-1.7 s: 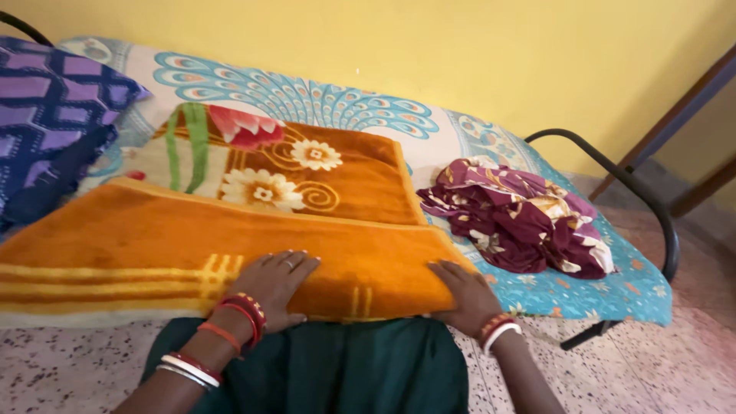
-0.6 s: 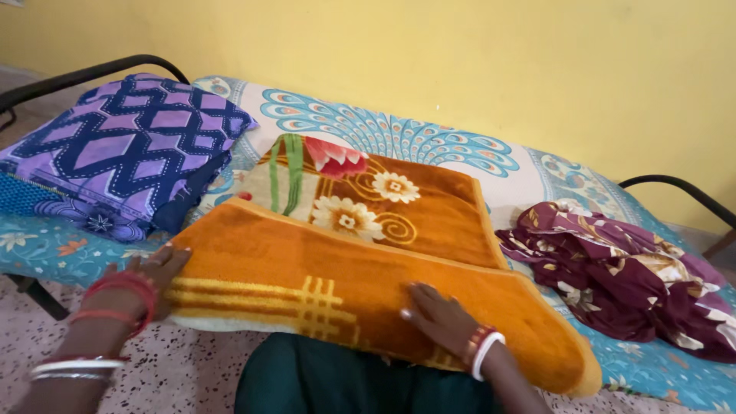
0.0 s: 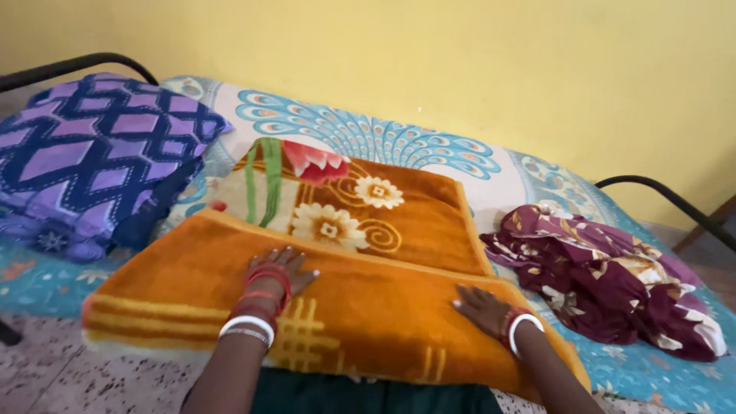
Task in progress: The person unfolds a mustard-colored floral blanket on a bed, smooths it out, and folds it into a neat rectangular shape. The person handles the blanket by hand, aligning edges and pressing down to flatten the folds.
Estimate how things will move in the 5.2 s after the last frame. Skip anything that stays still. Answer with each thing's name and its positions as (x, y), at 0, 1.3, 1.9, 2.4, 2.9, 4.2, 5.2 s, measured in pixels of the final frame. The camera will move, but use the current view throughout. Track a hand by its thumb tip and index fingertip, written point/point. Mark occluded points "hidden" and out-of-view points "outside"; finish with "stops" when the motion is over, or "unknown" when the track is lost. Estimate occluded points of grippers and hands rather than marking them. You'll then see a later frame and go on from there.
mustard floral blanket: (339, 267) (351, 249) (333, 242) (345, 250) stops
left hand: (317, 276)/(302, 254) (285, 243)/(270, 231) (289, 208)/(274, 213) (351, 232)/(342, 209) (390, 272)/(383, 248) (386, 272)/(383, 247) (383, 271)/(384, 251)
right hand: (453, 302)/(457, 285) (457, 284)/(463, 267) (443, 264)/(452, 248) (429, 262)/(433, 235) (446, 282)/(446, 264) (453, 270)/(469, 254) (391, 258)/(403, 251)

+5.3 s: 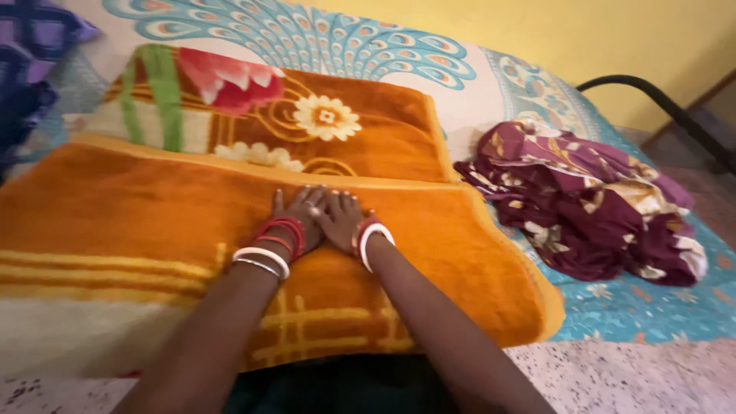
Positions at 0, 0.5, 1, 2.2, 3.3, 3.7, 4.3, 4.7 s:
left hand: (326, 221)/(333, 196) (280, 207)/(284, 181) (147, 180)/(114, 148) (332, 215)/(311, 185) stops
right hand: (322, 218)/(331, 197) (335, 213)/(354, 188) (330, 216)/(347, 190) (423, 208)/(439, 185) (382, 200)/(391, 177) (419, 211)/(436, 188) (394, 217)/(411, 191) (360, 202)/(385, 176)

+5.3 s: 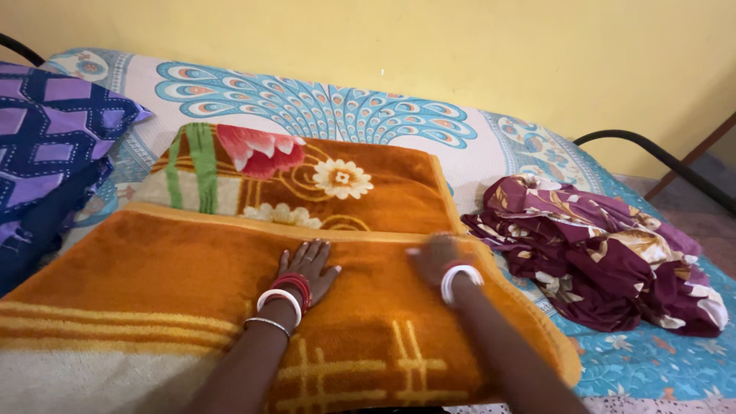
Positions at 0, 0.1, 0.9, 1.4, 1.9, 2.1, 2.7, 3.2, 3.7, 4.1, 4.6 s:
left hand: (338, 269)/(325, 241) (337, 268)/(326, 241) (327, 271)/(326, 247) (253, 257)/(250, 231) (216, 246)/(205, 218) (216, 250)/(205, 221) (79, 275)/(53, 249) (286, 341)/(268, 304) (212, 337)/(175, 282) outside/(252, 326) outside/(138, 324)
right hand: (410, 254)/(432, 242) (366, 266)/(381, 251) (338, 277)/(342, 253) (342, 275)/(348, 251) (189, 299)/(215, 259) (247, 293)/(262, 260) (408, 281)/(420, 260) (325, 326)/(333, 292) (450, 332)/(450, 299) (405, 405)/(415, 313) (493, 398)/(472, 322)

